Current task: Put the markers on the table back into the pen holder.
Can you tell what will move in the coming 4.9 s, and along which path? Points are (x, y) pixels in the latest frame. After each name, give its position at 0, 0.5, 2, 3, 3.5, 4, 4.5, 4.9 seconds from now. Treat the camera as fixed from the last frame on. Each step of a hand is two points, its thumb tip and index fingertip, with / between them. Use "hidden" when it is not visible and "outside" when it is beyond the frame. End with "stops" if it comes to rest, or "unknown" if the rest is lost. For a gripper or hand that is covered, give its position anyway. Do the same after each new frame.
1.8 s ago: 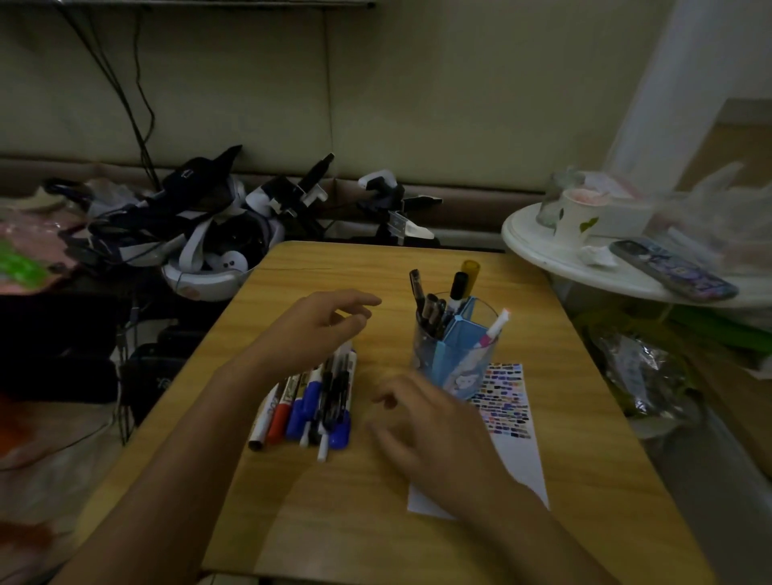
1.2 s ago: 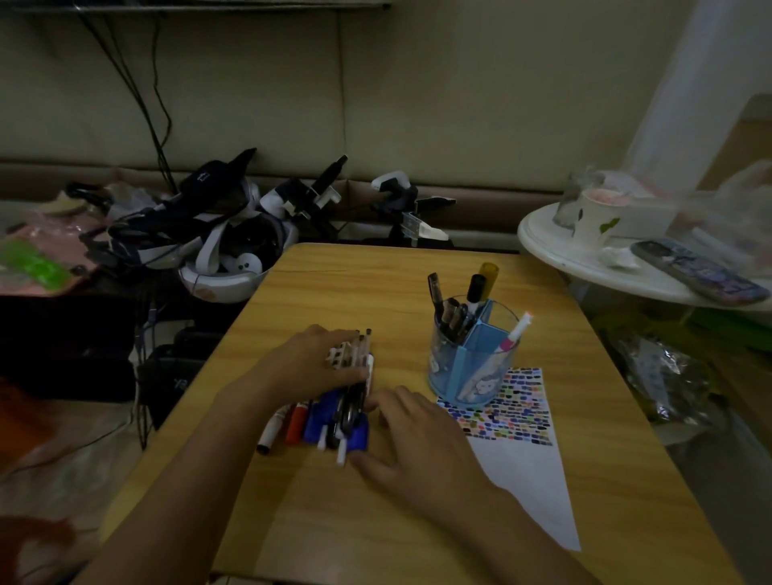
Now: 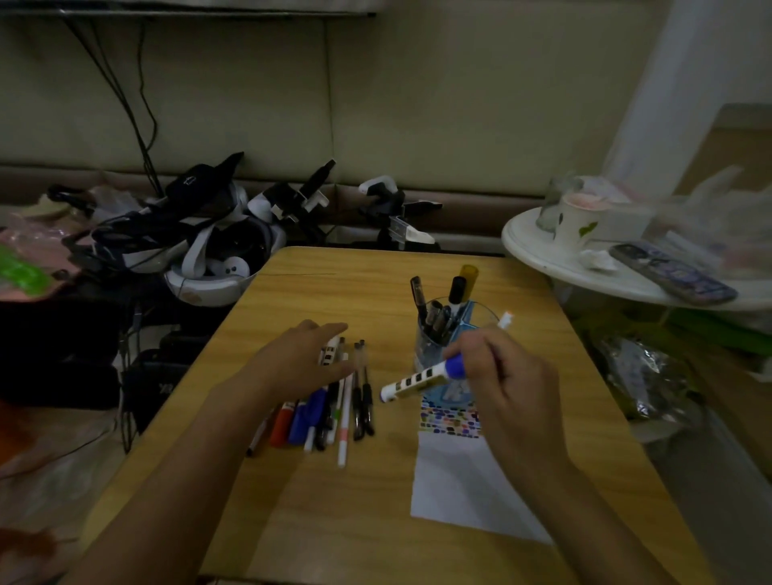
blue rotating pen holder: (451, 343) (462, 357) (468, 360) (452, 352) (452, 352) (452, 352) (454, 360) (462, 360)
white marker with blue cap: (425, 379) (503, 339) (476, 324) (436, 313) stops
black gel pen: (365, 390) (365, 390) (365, 390) (365, 390) (376, 396) (396, 393) (447, 345) (503, 333)
left hand: (357, 359)/(348, 316) (410, 332)/(426, 295) (395, 336)/(427, 307) (343, 346)/(368, 335) (354, 343)/(379, 328) (390, 347)/(417, 317) (402, 347)/(426, 306) (403, 350)/(422, 324)
right hand: (467, 334)/(444, 359) (520, 303)/(518, 321) (490, 304)/(503, 274) (428, 367)/(420, 355) (366, 434)/(367, 415) (383, 430)/(381, 417) (467, 339)/(462, 331) (541, 294)/(527, 298)

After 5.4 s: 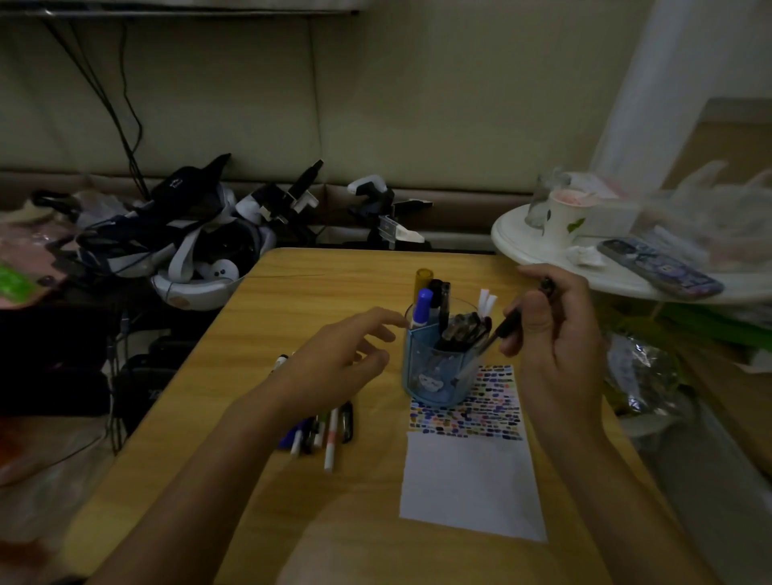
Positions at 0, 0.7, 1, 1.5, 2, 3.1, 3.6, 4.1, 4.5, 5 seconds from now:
blue rotating pen holder: (442, 362) (441, 361) (440, 360) (439, 359) (441, 358) (437, 342) (443, 360) stops
black gel pen: (504, 328) (495, 307) (459, 322) (454, 328) (455, 327) (455, 327) hidden hidden hidden hidden
black gel pen: (347, 419) (347, 419) (347, 419) (347, 419) (347, 419) (388, 381) (468, 317) (491, 320) (476, 322) hidden
left hand: (388, 349)/(412, 317) (390, 355)/(414, 321) (389, 353)/(413, 322) (380, 354)/(409, 319) (337, 341)/(366, 321) (370, 342)/(406, 307) (381, 342)/(413, 327) (386, 345)/(419, 332) (386, 347)/(422, 332) (364, 339)/(398, 319)
right hand: (536, 286)/(522, 268) (527, 274)/(512, 256) (470, 296)/(483, 285) (479, 305)/(467, 301) (373, 427)/(347, 409) (392, 389)/(383, 385) (499, 298)/(484, 298) (509, 287)/(502, 291) (475, 311)/(478, 295) (428, 353)/(428, 346)

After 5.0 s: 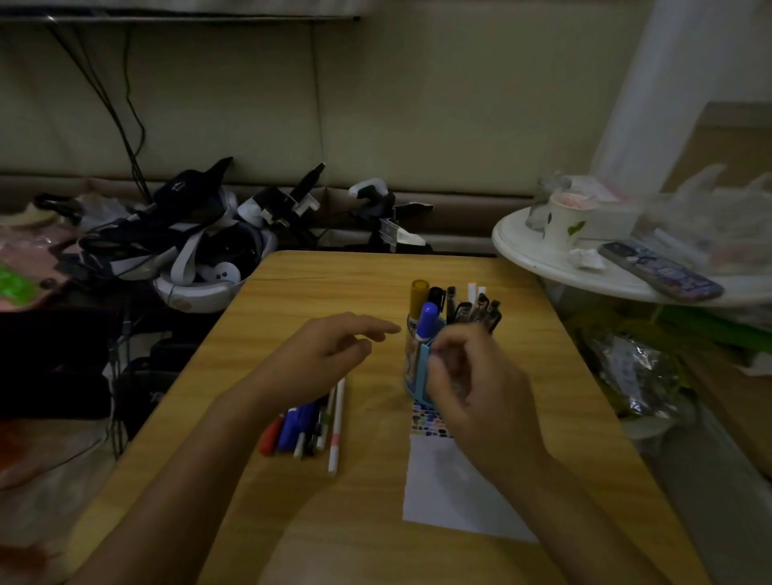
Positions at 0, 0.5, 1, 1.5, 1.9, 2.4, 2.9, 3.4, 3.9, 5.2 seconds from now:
blue rotating pen holder: (428, 358) (428, 358) (428, 358) (428, 358) (428, 358) (434, 363) (450, 363) (451, 363) (448, 363) (444, 359)
thin white marker with orange band: (337, 425) (337, 425) (358, 421) (374, 422) (390, 405) (452, 402) (519, 326) (509, 311) (466, 340) (462, 352)
left hand: (367, 342)/(401, 322) (355, 348)/(383, 334) (349, 355)/(378, 344) (344, 368)/(379, 352) (376, 368)/(400, 351) (408, 362)/(438, 325) (386, 348)/(415, 318) (389, 354)/(413, 321) (386, 356)/(412, 321) (318, 367)/(327, 340)
right hand: (432, 356)/(431, 349) (345, 463)/(329, 449) (339, 477)/(350, 467) (378, 464)/(372, 458) (372, 433)/(366, 414) (438, 372)/(453, 306) (527, 307)/(557, 266) (514, 302)/(555, 268) (484, 314)/(483, 304) (334, 461)/(306, 443)

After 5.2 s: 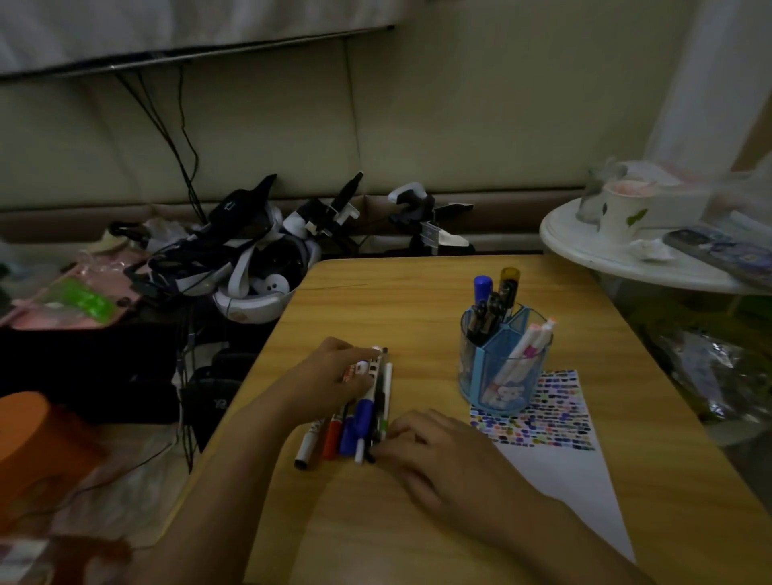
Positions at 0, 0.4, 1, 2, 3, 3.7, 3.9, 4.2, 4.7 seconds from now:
thin white marker with green band: (385, 402) (400, 403) (436, 411) (546, 329) (499, 357) stops
black gel pen: (380, 396) (380, 396) (380, 396) (380, 396) (380, 396) (389, 400) (399, 400) (425, 400) (428, 420)
left hand: (371, 374)/(378, 347) (386, 396)/(388, 353) (383, 389)/(383, 345) (457, 358)/(466, 308) (364, 358)/(380, 332) (357, 374)/(372, 348) (357, 375)/(372, 349) (359, 375)/(375, 347) (396, 357)/(413, 324)
right hand: (395, 467)/(366, 449) (391, 461)/(392, 452) (422, 437)/(428, 438) (564, 299)/(589, 280) (519, 333)/(518, 326) (403, 452)/(378, 432) (403, 444)/(379, 426) (405, 445)/(395, 434) (413, 435)/(408, 420)

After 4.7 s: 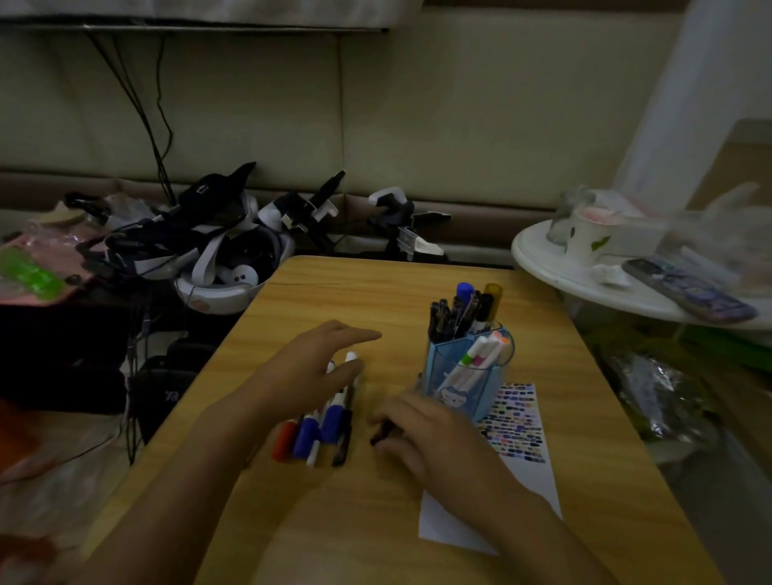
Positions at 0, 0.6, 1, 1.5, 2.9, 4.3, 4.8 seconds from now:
black gel pen: (388, 425) (488, 350) (503, 344) (516, 323) hidden (504, 347) (504, 347)
black gel pen: (346, 426) (346, 426) (346, 426) (346, 426) (346, 426) (365, 429) (458, 345)
left hand: (362, 359)/(382, 327) (424, 351)/(445, 345) (434, 347)/(459, 319) (434, 351)/(468, 325) (381, 341)/(405, 356) (353, 355)/(381, 357) (382, 351)/(416, 325)
right hand: (372, 439)/(368, 424) (509, 323)/(499, 312) (534, 312)/(521, 306) (576, 292)/(563, 281) (475, 352)/(478, 328) (368, 466)/(345, 457) (446, 356)/(456, 322)

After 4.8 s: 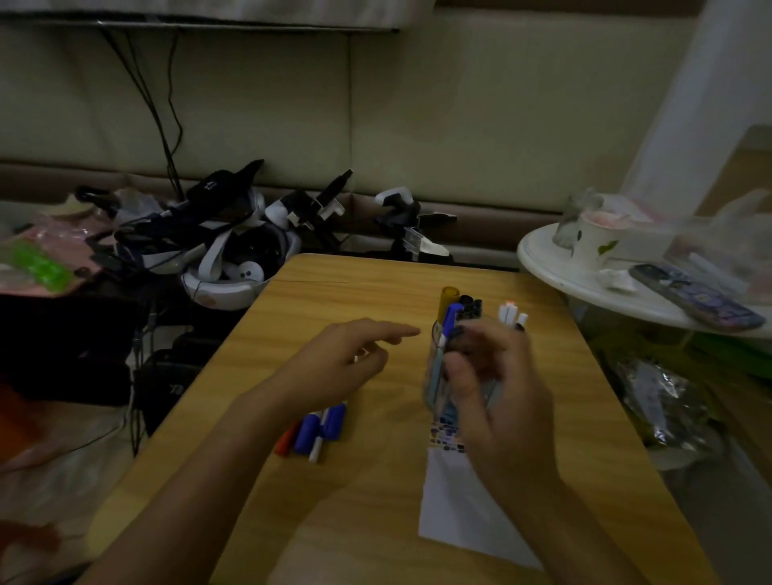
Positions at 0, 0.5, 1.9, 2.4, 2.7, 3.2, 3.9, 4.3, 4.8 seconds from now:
blue rotating pen holder: (449, 368) (482, 378) (479, 371) (479, 371) (479, 371) (479, 371) (488, 378) (487, 379) (480, 380)
black gel pen: (462, 345) (522, 317) (488, 342) (488, 342) (488, 342) (488, 342) hidden hidden hidden
white marker with blue cap: (337, 417) (337, 417) (337, 417) (346, 394) (357, 402) (397, 396) (569, 362) (607, 342) (604, 322)
left hand: (385, 350)/(420, 325) (408, 359)/(440, 337) (348, 338)/(376, 322) (336, 347)/(362, 333) (332, 347)/(359, 332) (358, 348)/(386, 327) (413, 356)/(445, 337) (404, 349)/(432, 346) (412, 358)/(447, 339)
right hand: (449, 356)/(461, 322) (542, 301)/(564, 272) (415, 386)/(407, 368) (364, 448)/(328, 409) (366, 442)/(336, 421) (382, 404)/(374, 389) (544, 323)/(551, 305) (599, 306)/(604, 288) (618, 301)/(631, 281)

